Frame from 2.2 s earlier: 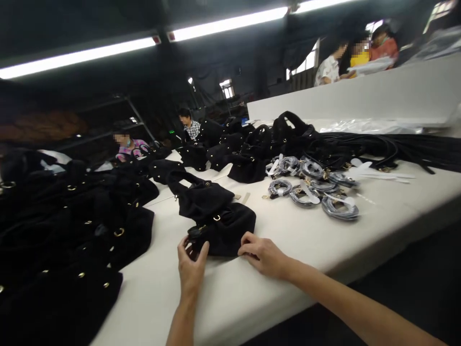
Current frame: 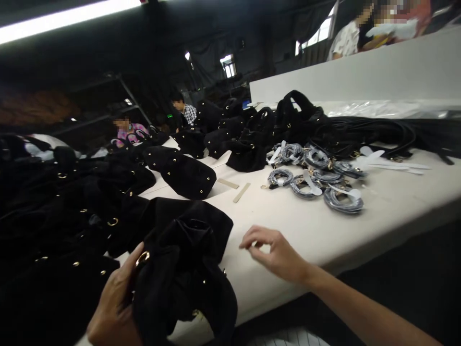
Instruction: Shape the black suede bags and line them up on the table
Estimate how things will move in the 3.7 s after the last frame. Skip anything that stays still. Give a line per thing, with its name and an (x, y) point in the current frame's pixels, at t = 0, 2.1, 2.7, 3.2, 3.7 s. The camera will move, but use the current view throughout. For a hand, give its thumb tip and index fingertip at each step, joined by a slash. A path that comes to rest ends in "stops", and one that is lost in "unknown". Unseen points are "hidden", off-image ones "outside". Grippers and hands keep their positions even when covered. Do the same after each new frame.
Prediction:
black suede bag: hidden (215, 226) (247, 117) (250, 137) (253, 130)
right hand: (252, 246)/(241, 246) (233, 232)/(237, 212) (250, 115)/(255, 114) (258, 136)/(271, 126) (258, 132)/(266, 119)

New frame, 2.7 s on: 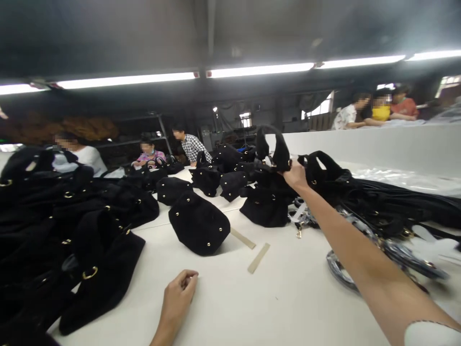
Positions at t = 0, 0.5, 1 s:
black suede bag: (274, 168) (272, 187) (280, 183)
right hand: (278, 168)/(283, 167) (281, 188)/(295, 179) (285, 186)/(294, 174)

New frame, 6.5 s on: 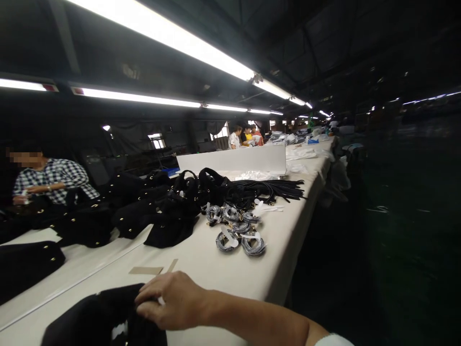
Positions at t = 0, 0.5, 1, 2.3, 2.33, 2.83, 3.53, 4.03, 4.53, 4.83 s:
black suede bag: (104, 319) (126, 298) (144, 281) (167, 241) stops
black suede bag: hidden hidden hidden (104, 232) (104, 232) (114, 231) (103, 210) outside outside outside

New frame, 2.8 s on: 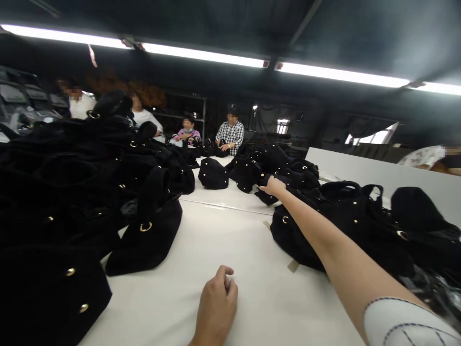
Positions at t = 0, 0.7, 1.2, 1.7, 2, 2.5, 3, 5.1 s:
black suede bag: (271, 190) (294, 173) outside outside outside outside outside outside
left hand: (229, 284)/(235, 278) (230, 284)/(236, 280) (227, 279)/(237, 268) (232, 299)/(236, 289) outside/(257, 330) outside/(271, 307) outside/(288, 323) outside/(311, 314)
right hand: (262, 188)/(269, 181) (304, 172)/(302, 171) outside outside/(312, 335) outside/(286, 322) outside/(402, 333) outside outside

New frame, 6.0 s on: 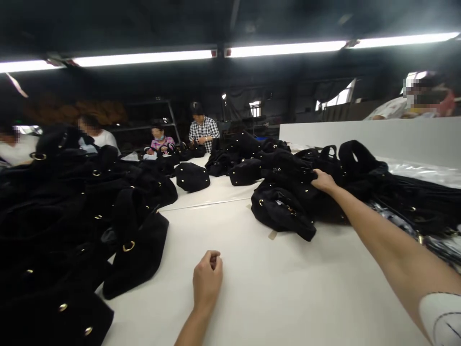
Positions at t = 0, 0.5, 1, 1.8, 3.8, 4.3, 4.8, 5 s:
black suede bag: (192, 177) (192, 177) (197, 175) (246, 243) (279, 331) (266, 344) (263, 334) (265, 342)
coiled strap in plastic wrap: hidden hidden hidden hidden (460, 285) (248, 313) (238, 322) (238, 344)
left hand: (221, 258)/(223, 257) (220, 261)/(225, 258) (219, 266)/(224, 260) (195, 245)/(198, 235) (236, 269)/(231, 260) (217, 272)/(220, 265) (209, 264)/(209, 258) (213, 275)/(213, 265)
right hand: (317, 181)/(314, 176) (214, 178)/(204, 173) (189, 185)/(192, 186) (264, 260)/(299, 280) outside (274, 317)/(273, 337) (244, 323)/(246, 320) (238, 319)/(246, 326)

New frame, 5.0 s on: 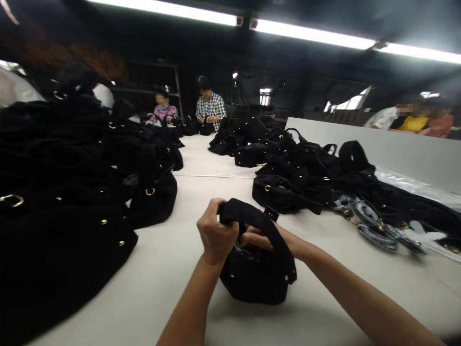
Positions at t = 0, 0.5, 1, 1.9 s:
black suede bag: (257, 258) (253, 262) (247, 260) (304, 147)
left hand: (226, 212)/(228, 205) (222, 214)/(224, 209) (213, 206)/(215, 207) unknown
right hand: (244, 238)/(246, 246) (245, 253)/(251, 263) (267, 254)/(259, 227) (309, 157)/(320, 148)

